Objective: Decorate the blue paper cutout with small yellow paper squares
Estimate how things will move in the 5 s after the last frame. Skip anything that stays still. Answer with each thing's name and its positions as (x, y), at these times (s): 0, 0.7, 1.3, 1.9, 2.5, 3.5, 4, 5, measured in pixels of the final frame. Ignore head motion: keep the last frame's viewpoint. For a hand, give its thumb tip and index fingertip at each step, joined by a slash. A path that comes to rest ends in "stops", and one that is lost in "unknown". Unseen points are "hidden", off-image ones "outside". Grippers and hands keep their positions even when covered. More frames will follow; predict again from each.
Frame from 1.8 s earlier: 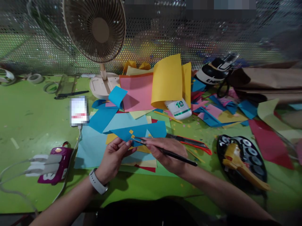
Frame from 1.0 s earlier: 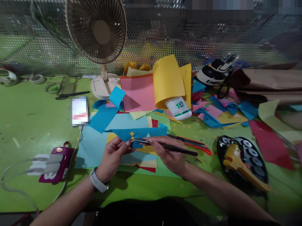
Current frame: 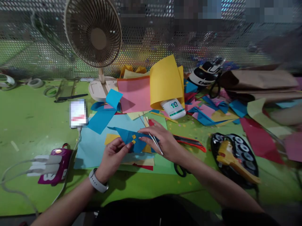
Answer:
blue paper cutout: (134, 139) (132, 145) (132, 145) (126, 133) (122, 127) (117, 118) (123, 122) (126, 131)
metal tweezers: (152, 136) (151, 142) (155, 141) (172, 142) (164, 167) stops
yellow hot glue gun: (231, 160) (231, 160) (231, 160) (231, 160) (231, 160) (228, 153) (239, 151) (149, 148)
small yellow paper square: (134, 142) hidden hidden (121, 133) hidden (109, 123) (116, 127) (121, 133)
left hand: (133, 144)/(132, 143) (135, 147)/(131, 139) (129, 143)/(127, 133) (121, 132)/(117, 133) (115, 130)/(107, 130) (105, 124)/(103, 126) (114, 128)/(110, 129) (117, 133)/(116, 138)
right hand: (140, 139)/(137, 134) (139, 144)/(136, 142) (142, 143)/(138, 141) (161, 143)/(154, 133) (187, 158)/(174, 150) (230, 162)/(233, 156) (237, 159)/(242, 157) (143, 157)/(149, 157)

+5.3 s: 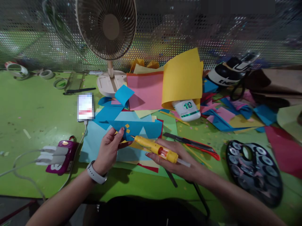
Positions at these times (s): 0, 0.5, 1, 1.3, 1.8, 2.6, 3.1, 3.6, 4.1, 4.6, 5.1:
blue paper cutout: (134, 129) (134, 129) (134, 130) (134, 130) (134, 129) (134, 130) (132, 122) (129, 120) (123, 117) (129, 118) (131, 116)
metal tweezers: (170, 176) (170, 176) (170, 176) (170, 176) (170, 176) (170, 176) (170, 176) (170, 176) (170, 168) (187, 181) (165, 156)
yellow hot glue gun: (156, 149) (157, 149) (156, 149) (156, 149) (156, 150) (163, 152) (250, 157) (250, 169) stops
small yellow paper square: (128, 131) (128, 132) (128, 132) (128, 132) (128, 131) (128, 132) (125, 125) (122, 123) (118, 119) (124, 120) (126, 117)
left hand: (125, 130)/(124, 133) (125, 131)/(124, 134) (125, 131)/(125, 133) (124, 131)/(125, 133) (125, 130)/(126, 130) (125, 131)/(127, 129) (121, 126)/(116, 128) (119, 124)/(114, 126) (115, 120)/(111, 122) (121, 119)/(116, 122) (124, 117)/(119, 121)
right hand: (149, 156)/(155, 157) (150, 156)/(158, 159) (150, 156)/(160, 159) (151, 157)/(160, 159) (151, 158)/(156, 159) (163, 159)/(164, 158) (233, 157)/(250, 164) (253, 170)/(257, 165) (163, 161)/(169, 163) (174, 163)/(162, 155) (155, 152)/(152, 151)

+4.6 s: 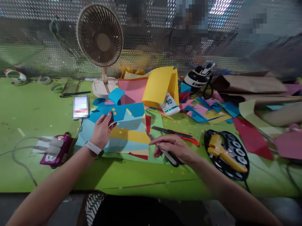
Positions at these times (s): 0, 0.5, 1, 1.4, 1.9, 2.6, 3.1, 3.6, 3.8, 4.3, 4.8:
blue paper cutout: (120, 112) (122, 111) (123, 112) (123, 112) (124, 112) (125, 112) (125, 113) (127, 114) (125, 115) (127, 117) (126, 118)
metal tweezers: (162, 149) (146, 133) (159, 124) (156, 118) (155, 114) (160, 114) (160, 113) (150, 106) (140, 103) (136, 102) (132, 101)
small yellow paper square: (115, 114) (117, 113) (118, 115) (118, 114) (119, 114) (119, 114) (120, 114) (122, 116) (122, 117) (124, 118) (125, 119)
small yellow paper square: hidden hidden hidden hidden hidden (145, 126) (145, 126) (134, 123) (126, 120) (127, 123) (127, 123)
left hand: (113, 112)/(109, 117) (115, 112)/(112, 117) (115, 114)/(112, 118) (116, 113)/(113, 116) (116, 113)/(112, 117) (117, 113)/(113, 116) (117, 113)/(113, 117) (119, 116)/(117, 121) (120, 116)/(117, 122) (122, 117)/(120, 122) (123, 117)/(118, 126)
right hand: (158, 145)/(149, 143) (141, 137)/(140, 140) (148, 129)/(146, 131) (147, 121)/(145, 121) (145, 118)/(143, 120) (150, 117)/(150, 123) (151, 116)/(152, 121) (141, 108)/(142, 115) (131, 106)/(132, 113) (126, 106)/(132, 113) (123, 106)/(130, 113)

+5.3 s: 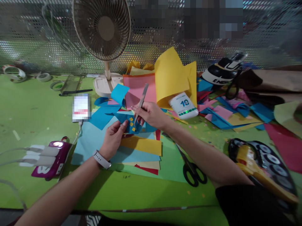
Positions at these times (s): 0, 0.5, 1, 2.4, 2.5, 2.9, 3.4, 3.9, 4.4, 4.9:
blue paper cutout: (133, 122) (131, 123) (131, 122) (129, 123) (128, 123) (127, 125) (123, 112) (117, 116) (104, 119) (108, 117)
metal tweezers: (141, 104) (141, 104) (140, 105) (140, 119) (140, 119) (140, 120) (145, 111) (161, 103) (199, 122) (219, 135)
small yellow paper square: (132, 124) (132, 125) (132, 125) (125, 124) (125, 124) (121, 118) (116, 110) (109, 113) (100, 126) (98, 119)
small yellow paper square: (134, 129) (134, 130) (134, 130) hidden hidden hidden (116, 115) (109, 118) (103, 129) (101, 124)
left hand: (130, 123)/(121, 132) (132, 125)/(127, 129) (136, 132)/(132, 124) (133, 128)/(125, 124) (132, 128)/(125, 124) (128, 124)/(122, 119) (127, 127)/(128, 120) (129, 126)/(128, 123) (124, 121)/(118, 120) (127, 121)/(119, 116)
right hand: (129, 109)/(136, 116) (129, 109)/(135, 116) (129, 110)/(135, 116) (131, 117)/(126, 114) (131, 117)/(126, 114) (130, 119)/(125, 116) (132, 111)/(132, 105) (146, 102)/(145, 98) (182, 128)/(179, 129) (197, 135)/(196, 134)

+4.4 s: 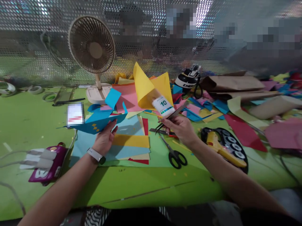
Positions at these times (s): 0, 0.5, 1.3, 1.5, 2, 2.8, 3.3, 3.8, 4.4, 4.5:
blue paper cutout: (99, 122) (102, 119) (101, 121) (100, 121) (102, 122) (104, 122) (106, 123) stops
metal tweezers: (172, 116) (187, 124) (168, 147) (162, 147) (162, 147) (162, 147) hidden hidden hidden hidden
yellow hot glue gun: (220, 148) (220, 148) (220, 148) (220, 148) (220, 149) (179, 121) (141, 125) stops
small yellow paper square: (95, 128) (94, 122) (94, 121) (94, 122) (95, 122) (97, 123) (99, 123) stops
left hand: (116, 121)/(111, 122) (118, 121)/(112, 118) (118, 122)/(111, 120) (117, 122)/(111, 121) (118, 123)/(113, 122) (119, 125)/(115, 123) (120, 126)/(117, 125) stops
right hand: (161, 121)/(160, 123) (173, 126)/(174, 127) (169, 143)/(158, 141) (202, 140)/(192, 133) (227, 157)/(224, 151) (168, 129)/(166, 129) (136, 135)/(137, 135) (136, 134)/(135, 133) stops

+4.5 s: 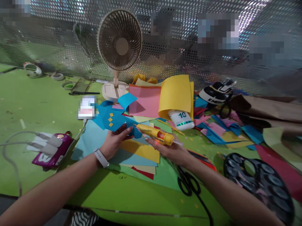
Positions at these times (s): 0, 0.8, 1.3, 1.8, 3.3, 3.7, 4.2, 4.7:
metal tweezers: hidden hidden hidden hidden (174, 164) (181, 158) (187, 147) (165, 132)
yellow hot glue gun: (156, 133) (155, 134) (155, 134) (154, 134) (251, 182) stops
small yellow paper square: (111, 124) (111, 125) (112, 125) (115, 130) (112, 123) stops
right hand: (146, 141)/(145, 139) (146, 141)/(145, 138) (146, 141)/(146, 139) (147, 141)/(148, 142) (178, 181)/(177, 168) (197, 172)/(189, 164) (178, 148)/(179, 151) (158, 128)/(158, 132)

